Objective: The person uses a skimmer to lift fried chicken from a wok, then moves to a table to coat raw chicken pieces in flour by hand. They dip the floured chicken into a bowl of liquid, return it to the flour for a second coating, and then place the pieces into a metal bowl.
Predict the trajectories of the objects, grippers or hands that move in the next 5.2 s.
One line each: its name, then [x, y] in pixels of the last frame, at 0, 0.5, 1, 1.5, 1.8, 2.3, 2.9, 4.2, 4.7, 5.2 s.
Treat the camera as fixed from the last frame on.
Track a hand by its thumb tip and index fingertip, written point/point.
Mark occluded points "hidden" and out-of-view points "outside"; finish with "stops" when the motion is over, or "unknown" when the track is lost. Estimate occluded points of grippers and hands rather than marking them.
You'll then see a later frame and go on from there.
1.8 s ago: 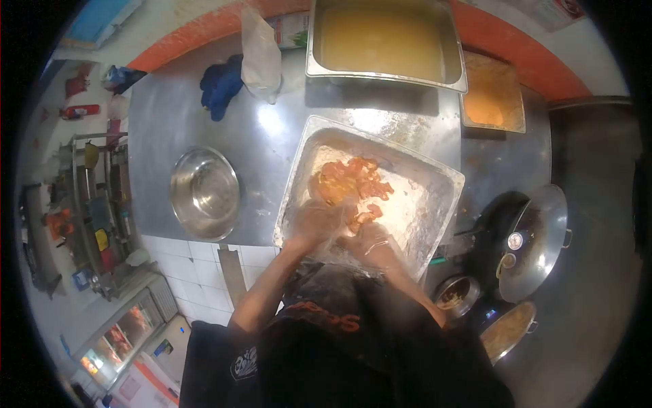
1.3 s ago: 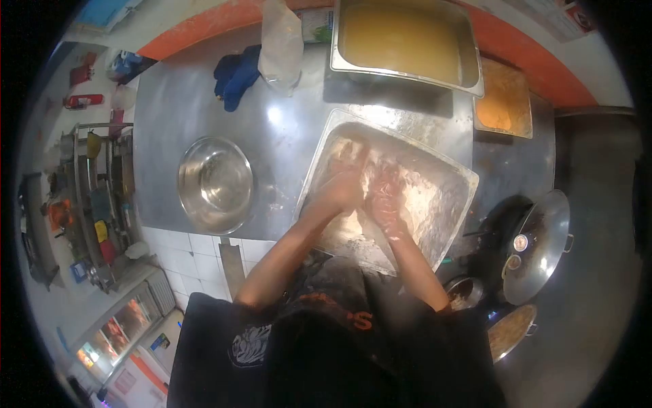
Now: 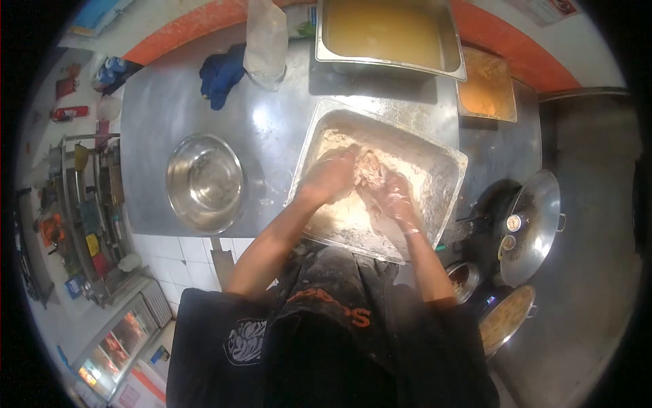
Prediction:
raw chicken pieces: [369, 170] [371, 182] [379, 185] [380, 192] [371, 186] [368, 186] [380, 189] [366, 187] [373, 169] [375, 168]
left hand: [351, 171]/[356, 155] [350, 184]/[359, 161] [355, 182]/[372, 156] [350, 204]/[358, 175] [361, 196]/[359, 169] [356, 198]/[358, 169] [376, 205]/[376, 168] [358, 179]/[337, 182] [352, 181]/[336, 180] [357, 163]/[338, 143]
right hand: [365, 187]/[378, 177] [377, 201]/[384, 174] [382, 203]/[397, 186] [399, 211]/[413, 197] [372, 210]/[387, 178] [374, 207]/[385, 181] [400, 204]/[407, 183] [367, 193]/[369, 193] [362, 210]/[373, 219] [397, 174]/[396, 184]

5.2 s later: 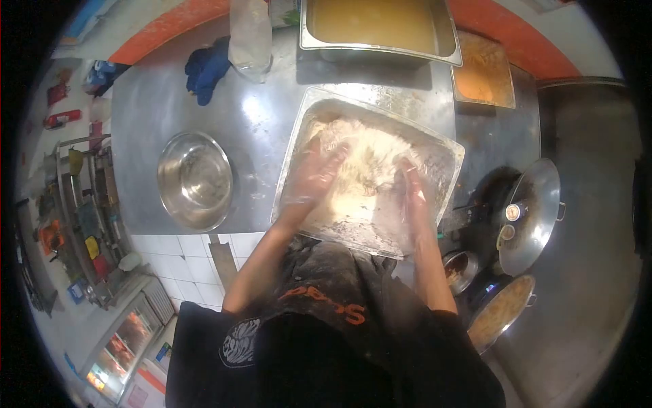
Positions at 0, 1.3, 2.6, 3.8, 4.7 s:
raw chicken pieces: [367, 158] [368, 171] [361, 156] [366, 169] [370, 174]
left hand: [348, 154]/[327, 133] [351, 185]/[350, 156] [355, 175]/[348, 144] [341, 190]/[338, 175] [341, 166]/[329, 148]
right hand: [390, 164]/[390, 173] [381, 195]/[394, 168] [385, 181]/[397, 153] [357, 179]/[374, 176] [395, 184]/[388, 185]

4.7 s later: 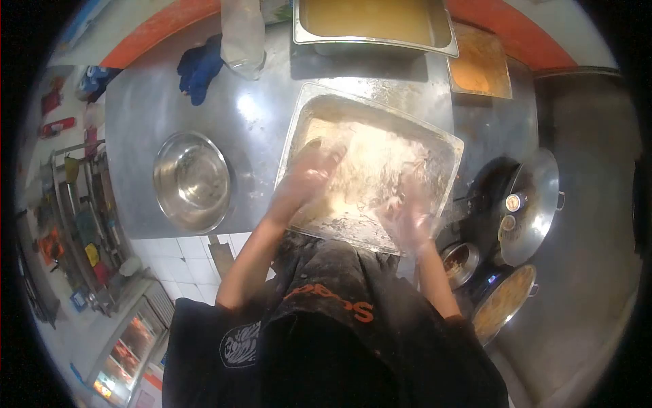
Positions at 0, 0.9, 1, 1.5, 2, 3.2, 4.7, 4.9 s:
raw chicken pieces: [369, 168] [364, 157] [363, 160] [370, 169] [373, 169] [358, 163] [362, 179] [359, 182]
left hand: [340, 161]/[326, 143] [359, 174]/[366, 154] [360, 183]/[357, 164] [337, 180]/[338, 149] [329, 175]/[328, 145] [342, 135]/[328, 135] [363, 188]/[347, 201] [358, 192]/[359, 187]
right hand: [395, 178]/[387, 179] [359, 175]/[367, 162] [361, 187]/[372, 171] [403, 202]/[417, 178] [391, 204]/[411, 178] [374, 148]/[376, 144] [359, 189]/[380, 192] [361, 197]/[363, 193]

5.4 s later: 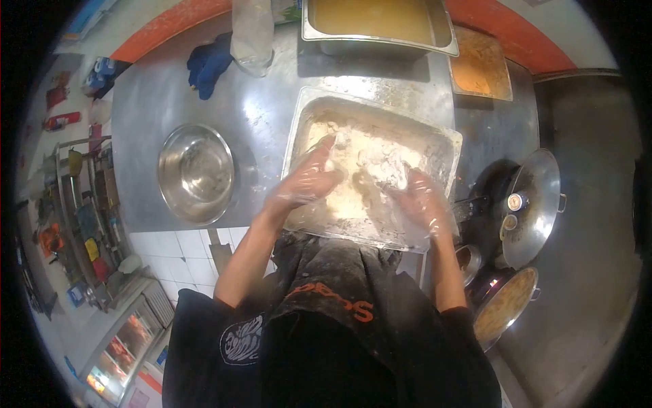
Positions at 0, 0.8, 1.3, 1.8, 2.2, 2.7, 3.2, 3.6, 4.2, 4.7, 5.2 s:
raw chicken pieces: [372, 163] [367, 158] [366, 157] [369, 155] [364, 154] [365, 150] [362, 166] [366, 164] [378, 159] [359, 168] [361, 164]
left hand: [343, 175]/[329, 137] [343, 167]/[332, 144] [341, 172]/[332, 140] [343, 166]/[339, 139] [348, 186]/[330, 162] [342, 157]/[329, 142] [360, 180]/[350, 154] [336, 172]/[328, 145] [339, 180]/[330, 151] [339, 168]/[333, 146] [338, 168]/[329, 140]
right hand: [388, 192]/[404, 163] [404, 185]/[413, 161] [381, 185]/[386, 164] [415, 174]/[423, 144] [366, 194]/[399, 174] [390, 160]/[413, 158] [368, 181]/[376, 174] [403, 192]/[417, 165] [407, 192]/[426, 154] [360, 195]/[372, 167] [361, 191]/[387, 165]

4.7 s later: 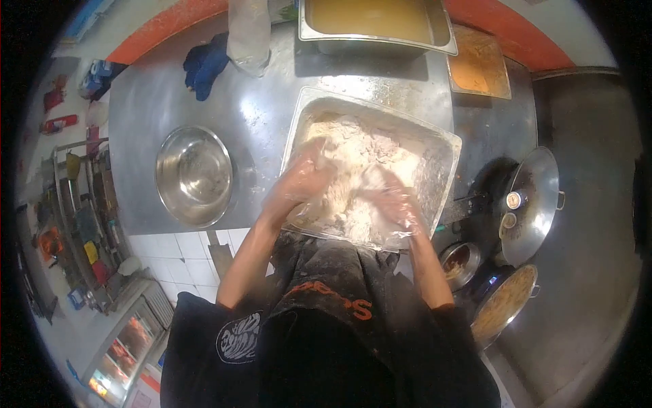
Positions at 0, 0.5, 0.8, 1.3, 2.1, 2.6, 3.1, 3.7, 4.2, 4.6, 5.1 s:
raw chicken pieces: [359, 168] [361, 164] [360, 166] [362, 151] [371, 165] [372, 167] [362, 159] [347, 149] [356, 172] stops
left hand: [338, 169]/[332, 147] [337, 168]/[327, 140] [342, 169]/[333, 142] [340, 156]/[330, 126] [357, 171]/[353, 140] [358, 189]/[348, 158] [349, 157]/[332, 140] [347, 143]/[340, 134] [353, 171]/[326, 172] [342, 145]/[333, 158] [350, 174]/[339, 158]
right hand: [360, 196]/[371, 167] [360, 192]/[386, 165] [356, 197]/[360, 178] [395, 179]/[393, 151] [390, 198]/[398, 170] [405, 199]/[413, 172] [387, 168]/[398, 151] [334, 156]/[339, 146] [353, 190]/[380, 183] [393, 171]/[383, 171] [367, 189]/[372, 176]

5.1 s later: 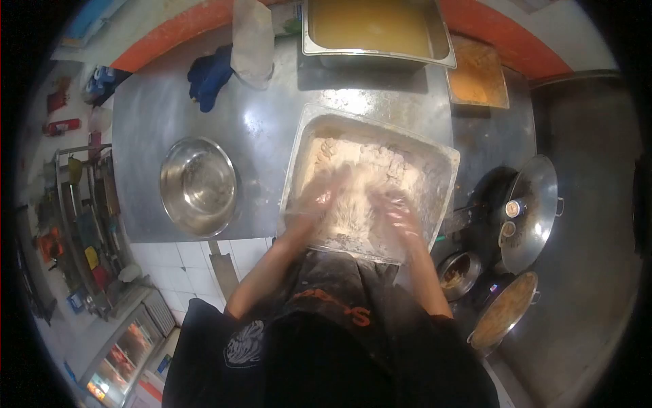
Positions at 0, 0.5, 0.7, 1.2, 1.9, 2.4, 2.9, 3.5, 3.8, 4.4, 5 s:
raw chicken pieces: [361, 184] [362, 172] [364, 180] [372, 185] [366, 192] [372, 182] [374, 185] [368, 181] [362, 184] [362, 184] hidden
left hand: [352, 189]/[341, 173] [369, 190]/[356, 156] [350, 200]/[342, 166] [333, 198]/[337, 167] [351, 203]/[342, 187] [352, 192]/[346, 167] [355, 201]/[355, 190] [342, 170]/[336, 140] [349, 194]/[344, 166] [298, 272]/[287, 236] [208, 316]/[213, 312]
right hand: [369, 203]/[373, 190] [354, 202]/[370, 172] [381, 215]/[391, 187] [421, 212]/[432, 185] [372, 221]/[377, 205] [415, 189]/[424, 166] [400, 207]/[406, 186] [410, 184]/[416, 169] [389, 194]/[391, 190] [380, 209]/[377, 176] [216, 260]/[215, 245]

